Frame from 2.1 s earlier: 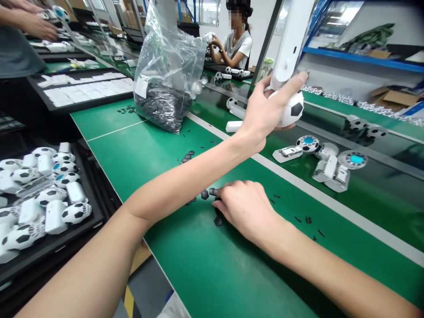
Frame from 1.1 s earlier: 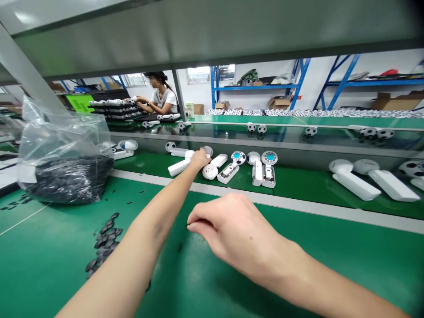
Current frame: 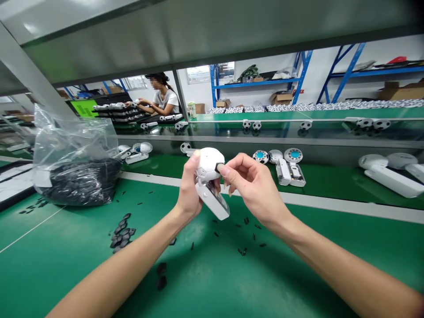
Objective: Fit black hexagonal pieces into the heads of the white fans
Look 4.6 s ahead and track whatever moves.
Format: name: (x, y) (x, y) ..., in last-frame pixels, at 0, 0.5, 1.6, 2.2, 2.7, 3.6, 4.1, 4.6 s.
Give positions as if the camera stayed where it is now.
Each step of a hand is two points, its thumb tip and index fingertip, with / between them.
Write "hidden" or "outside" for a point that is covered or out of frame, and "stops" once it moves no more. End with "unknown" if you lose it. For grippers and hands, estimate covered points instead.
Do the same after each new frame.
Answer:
white soccer-ball handheld fan: (211, 181) (219, 175) (217, 170) (204, 175) (216, 190) (225, 196) (210, 167) (210, 169)
black hexagonal piece: hidden hidden hidden (194, 184) (204, 178) hidden hidden hidden
left hand: (199, 149)/(215, 161) (213, 155)/(219, 164) (203, 153)/(207, 163) (198, 150)/(197, 161) (196, 153)/(200, 162) (204, 155)/(204, 166) (190, 141)/(193, 154) (200, 152)/(202, 163)
right hand: (211, 168)/(226, 177) (209, 188)/(228, 180) (168, 274)/(172, 284) (190, 189)/(196, 190) (201, 179)/(209, 182) (194, 188)/(213, 169) (177, 261)/(176, 256) (177, 287)/(178, 307)

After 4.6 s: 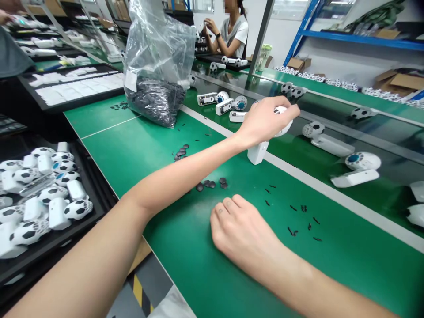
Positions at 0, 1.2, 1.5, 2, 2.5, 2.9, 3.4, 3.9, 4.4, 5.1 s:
white soccer-ball handheld fan: (268, 134) (320, 155) (327, 174) (303, 122) (258, 126) (258, 125) (296, 99) (318, 84) (369, 90) (330, 77)
black hexagonal piece: hidden hidden hidden (237, 179) (221, 177) (247, 172) (322, 159) (367, 158) (420, 136) hidden
left hand: (299, 103)/(290, 120) (354, 157)/(332, 166) (370, 180)/(340, 189) (364, 71)/(297, 123) (285, 91)/(266, 116) (292, 98)/(251, 121) (301, 106)/(295, 95) (319, 95)/(311, 102) (353, 121)/(348, 130) (339, 97)/(328, 97)
right hand: (221, 217)/(219, 230) (339, 171)/(347, 178) (352, 206)/(364, 181) (290, 139)/(313, 146) (220, 182)/(221, 181) (231, 177)/(241, 177) (296, 164)/(301, 169) (327, 161)/(327, 175) (346, 136)/(344, 154) (285, 172)/(283, 192)

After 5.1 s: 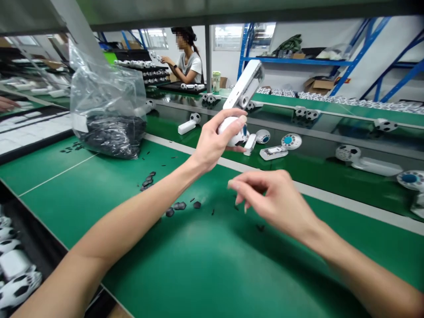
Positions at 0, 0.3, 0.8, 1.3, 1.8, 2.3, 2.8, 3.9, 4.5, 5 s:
white soccer-ball handheld fan: (238, 106) (231, 103) (232, 96) (249, 110) (274, 124) (261, 129) (247, 124) hidden (255, 149) (255, 149)
white soccer-ball handheld fan: (196, 121) (196, 121) (196, 121) (196, 121) (196, 121) (196, 121) (196, 121) (282, 127) (192, 122) (208, 141)
black hexagonal piece: (197, 205) (197, 205) (204, 208) (243, 186) (262, 150) hidden hidden hidden hidden hidden
black hexagonal piece: hidden hidden hidden hidden hidden hidden hidden hidden (180, 207) (214, 199)
left hand: (247, 119)/(245, 117) (242, 115)/(243, 106) (235, 109)/(239, 110) (246, 113)/(243, 130) (259, 137)/(252, 139) (257, 148)/(246, 144) (252, 139)/(243, 134) (282, 129)/(281, 131) (198, 90)/(202, 108) (228, 120)/(212, 115)
right hand: (231, 181)/(234, 198) (201, 203)/(201, 204) (203, 208)/(209, 209) (251, 188)/(247, 198) (254, 151)/(262, 158) (258, 155)/(255, 157) (310, 117)/(307, 118) (362, 106)/(353, 108) (184, 208)/(183, 205) (213, 197)/(215, 198)

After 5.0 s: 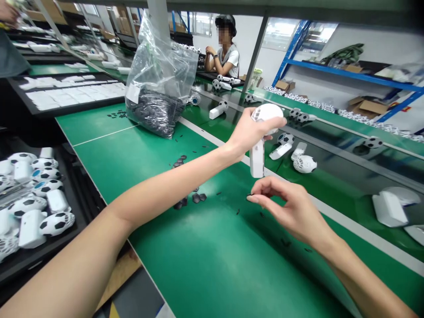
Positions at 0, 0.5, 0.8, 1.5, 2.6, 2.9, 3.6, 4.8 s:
white soccer-ball handheld fan: (262, 137) (269, 154) (281, 158) (293, 167) (255, 115) (261, 137) (285, 186) (286, 170)
black hexagonal piece: (250, 198) (286, 180) (307, 186) (313, 164) hidden hidden hidden hidden
black hexagonal piece: hidden hidden hidden hidden (206, 202) (241, 207) (291, 169) hidden
left hand: (286, 120)/(265, 111) (296, 151)/(285, 135) (314, 143)/(294, 141) (338, 176)/(301, 146) (287, 80)/(263, 83) (295, 101)/(272, 106) (325, 141)/(289, 156) (350, 119)/(313, 137)
right hand: (249, 196)/(251, 198) (290, 180)/(291, 184) (317, 191)/(312, 197) (310, 165)/(308, 172) (207, 203)/(211, 204) (244, 210)/(243, 218) (291, 171)/(293, 169) (292, 151)/(319, 155)

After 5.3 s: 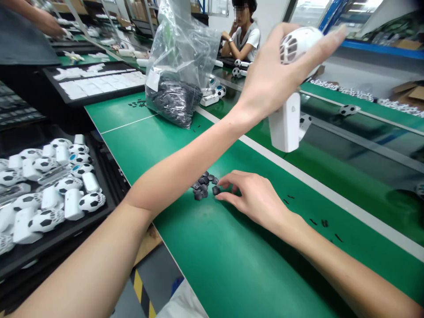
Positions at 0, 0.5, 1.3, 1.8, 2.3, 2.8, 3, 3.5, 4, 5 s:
white soccer-ball handheld fan: (291, 84) (296, 97) (314, 175) (361, 169) (379, 188) (366, 181) (333, 165) (275, 133) (285, 133) (345, 115)
black hexagonal piece: (216, 190) (220, 197) (355, 163) (409, 171) hidden hidden hidden hidden hidden hidden
black hexagonal piece: hidden hidden hidden hidden hidden hidden hidden (215, 186) (241, 179) (334, 154)
left hand: (280, 25)/(286, 79) (336, 54)/(312, 100) (359, 133)/(333, 135) (401, 133)/(368, 161) (408, 181)/(400, 196) outside/(396, 201) (410, 154)/(355, 173) (301, 110)/(285, 125) (313, 121)/(294, 129) (359, 118)/(329, 129)
right hand: (218, 196)/(219, 190) (220, 199)/(223, 201) (350, 163)/(351, 165) (422, 176)/(382, 182) (414, 214)/(385, 202) (393, 193)/(386, 191) (364, 168)/(364, 183) (217, 190)/(220, 192) unknown

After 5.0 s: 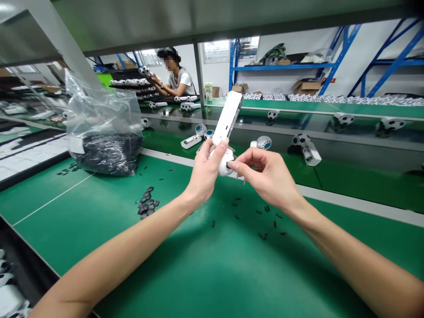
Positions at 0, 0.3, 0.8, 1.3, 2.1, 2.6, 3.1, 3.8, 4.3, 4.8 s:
white soccer-ball handheld fan: (226, 135) (224, 136) (227, 135) (226, 123) (143, 99) (175, 108) (219, 134) (254, 156) (255, 154) (264, 163)
black hexagonal piece: (230, 164) (226, 169) (227, 172) hidden hidden hidden hidden hidden hidden hidden
black hexagonal piece: hidden hidden hidden hidden (165, 220) (209, 188) (242, 161) hidden hidden hidden
left hand: (230, 137)/(227, 145) (230, 140)/(221, 144) (231, 143)/(222, 145) (235, 131)/(220, 137) (132, 74)/(156, 93) (179, 97)/(184, 116) (225, 138)/(216, 144) (244, 169)/(234, 156) (246, 170)/(234, 157) (254, 174)/(244, 159)
right hand: (222, 165)/(234, 171) (221, 168)/(231, 175) (213, 176)/(234, 180) (208, 172)/(238, 158) (169, 224)/(172, 222) (202, 196)/(210, 193) (238, 163)/(236, 164) (236, 189)/(239, 182) (235, 188)/(236, 177) (230, 186)/(231, 176)

